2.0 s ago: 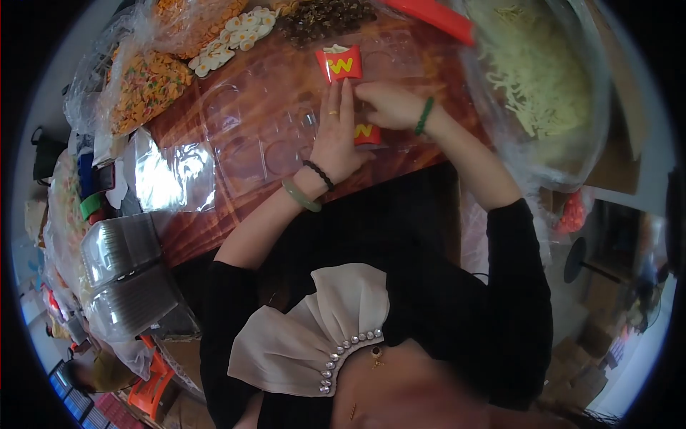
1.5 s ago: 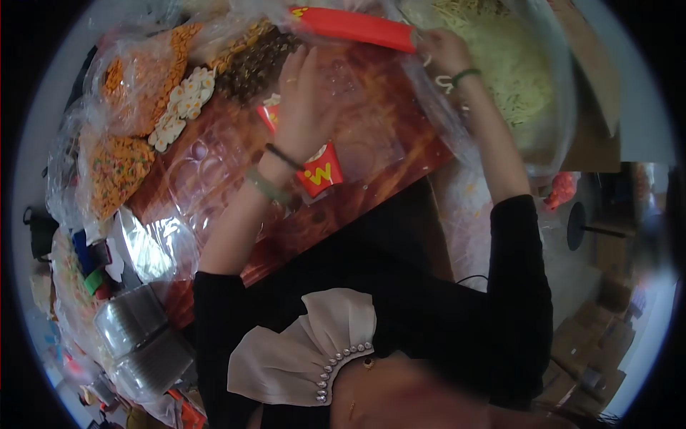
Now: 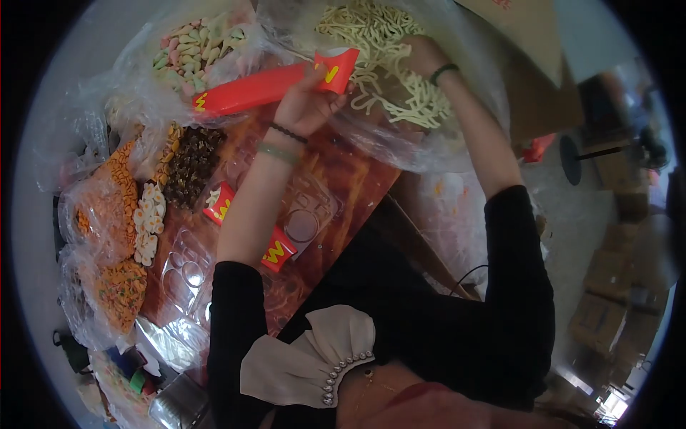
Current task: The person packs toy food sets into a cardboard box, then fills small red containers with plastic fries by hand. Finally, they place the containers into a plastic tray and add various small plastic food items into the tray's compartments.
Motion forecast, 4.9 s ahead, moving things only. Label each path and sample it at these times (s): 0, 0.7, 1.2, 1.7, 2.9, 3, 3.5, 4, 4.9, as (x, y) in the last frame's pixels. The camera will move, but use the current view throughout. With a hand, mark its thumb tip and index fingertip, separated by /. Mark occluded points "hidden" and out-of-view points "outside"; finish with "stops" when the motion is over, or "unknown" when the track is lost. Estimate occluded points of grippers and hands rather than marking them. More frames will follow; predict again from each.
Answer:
red fries carton with yellow W: (337, 70) (383, 90) (386, 70) (382, 70) (379, 80) (379, 81) (366, 80) (336, 105) (203, 262)
bunch of pale plastic fries: hidden hidden (395, 55) (390, 55) (382, 64) (382, 65) (369, 65) (329, 82) (186, 236)
left hand: (321, 65)/(338, 65) (383, 89)/(384, 86) (393, 70)/(387, 64) (389, 74)/(383, 63) (376, 81)/(380, 67) (375, 83)/(380, 68) (372, 83)/(369, 69) (344, 109)/(336, 90) (215, 269)/(185, 257)
right hand: (395, 66)/(398, 42) (414, 62)/(413, 43) (400, 60)/(394, 50) (388, 58)/(386, 51) (381, 54)/(377, 46) (382, 46)/(379, 39) (379, 62)/(376, 53) (350, 96)/(346, 87) (193, 269)/(190, 260)

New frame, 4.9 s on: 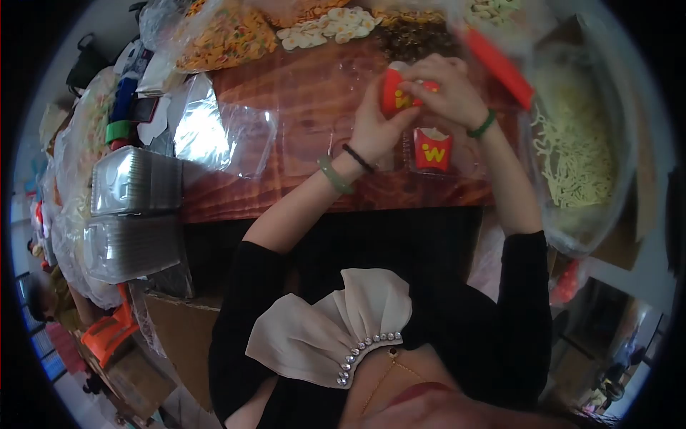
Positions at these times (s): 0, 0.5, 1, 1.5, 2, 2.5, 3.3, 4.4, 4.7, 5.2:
red fries carton with yellow W: (403, 94) (301, 95) (305, 90) stops
red fries carton with yellow W: hidden hidden hidden (529, 98) (557, 104) (553, 117) (557, 146) (551, 139) (557, 142) (555, 145)
bunch of pale plastic fries: (399, 68) (349, 70) (306, 76) stops
left hand: (414, 109)/(391, 75) (342, 176)/(325, 121) (422, 102)/(434, 58) (525, 112)/(541, 90) (560, 113)/(557, 104) (555, 125)/(555, 117) (558, 153)/(557, 145) (553, 145)/(553, 139) (560, 147)/(559, 141) (559, 150)/(558, 145)
right hand: (405, 88)/(403, 81) (289, 84)/(294, 78) (506, 65)/(514, 61) (530, 111)/(531, 112) (572, 124)/(571, 121) (572, 115)/(581, 110) (566, 160)/(573, 154) (558, 141)/(563, 132) (573, 140)/(576, 139) (564, 143)/(569, 141)

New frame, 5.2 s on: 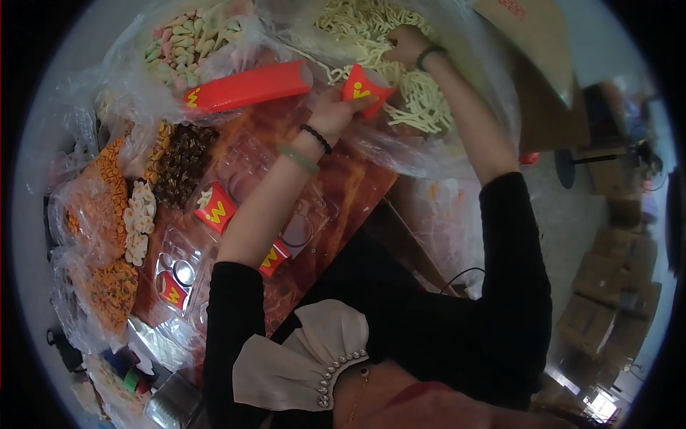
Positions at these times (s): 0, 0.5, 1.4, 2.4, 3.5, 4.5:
red fries carton with yellow W: (366, 92) (366, 70) (362, 71) (359, 67) (351, 74) (344, 91)
bunch of pale plastic fries: (386, 46) (381, 49) (369, 51) (360, 47) (354, 54) (346, 70)
left hand: (373, 95)/(371, 86) (375, 78)/(367, 64) (373, 80)/(364, 63) (371, 73)/(364, 58) (354, 82)/(355, 65) (349, 97)/(349, 75)
right hand: (386, 60)/(391, 49) (381, 62)/(377, 47) (372, 55)/(367, 46) (370, 56)/(364, 48) (375, 37)/(383, 19) (363, 84)/(357, 77)

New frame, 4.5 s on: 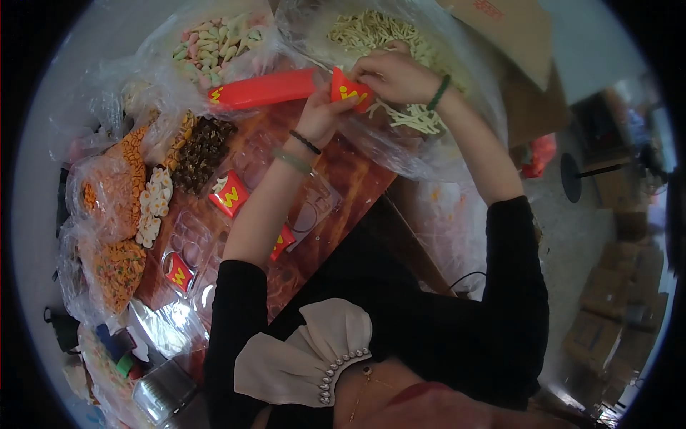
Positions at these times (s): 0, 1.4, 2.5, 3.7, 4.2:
red fries carton with yellow W: (350, 92) (203, 271) (211, 306) stops
bunch of pale plastic fries: (352, 74) (184, 253) (200, 296) stops
handful of toy fried eggs: hidden hidden hidden (141, 276) (171, 288)
left hand: (354, 96)/(354, 78) (220, 276)/(188, 262) (168, 258)/(154, 247) (135, 282)/(134, 269) (163, 292)/(166, 277)
right hand: (365, 84)/(360, 78) (195, 270)/(189, 266) (166, 191)/(164, 183) (168, 248)/(167, 245) (171, 242)/(169, 237)

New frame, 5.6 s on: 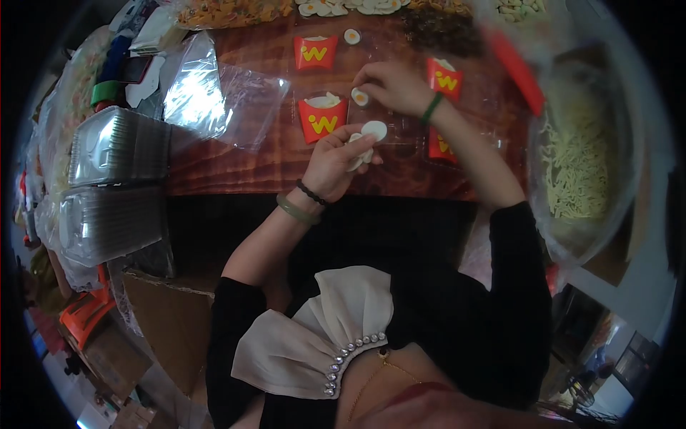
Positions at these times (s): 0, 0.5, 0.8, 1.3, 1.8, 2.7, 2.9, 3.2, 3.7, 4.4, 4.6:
handful of toy fried eggs: (364, 145) (411, 126) (454, 117) (463, 126) (447, 99) hidden hidden hidden hidden hidden hidden
toy fried egg: hidden (443, 78) (471, 71) stops
toy fried egg: hidden hidden hidden (491, 103) (476, 129) stops
handful of toy pizza slices: hidden hidden hidden hidden hidden hidden hidden outside outside (292, 51) (290, 58)
left hand: (369, 137)/(373, 129) (411, 102)/(421, 103) (456, 97)/(467, 103) (469, 107)/(472, 112) (448, 89)/(451, 83) outside outside outside outside (284, 40)/(301, 32) (284, 45)/(302, 39)
right hand: (361, 89)/(356, 84) (458, 83)/(455, 77) (477, 78)/(477, 74) (499, 113)/(494, 107) (487, 131)/(488, 127) (406, 47)/(403, 37) (405, 48)/(402, 38) (392, 52)/(386, 43) (374, 39)/(367, 32) (359, 43)/(360, 36) (354, 55)/(354, 48)

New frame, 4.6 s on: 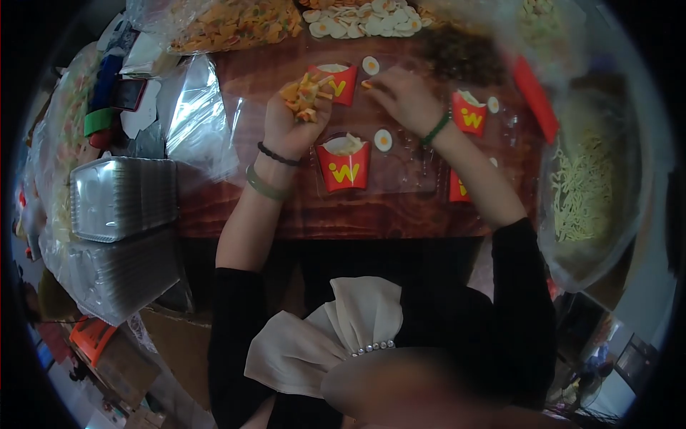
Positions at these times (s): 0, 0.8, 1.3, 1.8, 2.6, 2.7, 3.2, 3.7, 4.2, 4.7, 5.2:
handful of toy pizza slices: (307, 95) (330, 102) (303, 94) (309, 94) (315, 99) (312, 102) (315, 102) (329, 104) (315, 102) (326, 106) (346, 114)
toy pizza slice: hidden (351, 85) (368, 91) (357, 82) (357, 82) (357, 82) (357, 82) (357, 82) (357, 82) (357, 82) hidden
toy pizza slice: hidden hidden hidden hidden hidden hidden hidden (352, 94) (381, 83) (371, 87) hidden
left hand: (299, 80)/(319, 73) (320, 85)/(346, 83) (292, 80)/(314, 71) (295, 84)/(318, 71) (304, 82)/(330, 72) (301, 86)/(325, 73) (304, 87)/(332, 77) (317, 86)/(345, 76) (306, 84)/(328, 73) (321, 85)/(344, 79) (346, 87)/(367, 89)
right hand: (376, 91)/(376, 82) (363, 89)/(355, 78) (376, 98)/(375, 86) (363, 85)/(362, 74) (368, 84)/(366, 75) (371, 86)/(372, 80) (369, 87)/(373, 82) (359, 103)/(357, 92) (390, 83)/(384, 73) (377, 89)/(373, 80) (374, 91)/(363, 86)

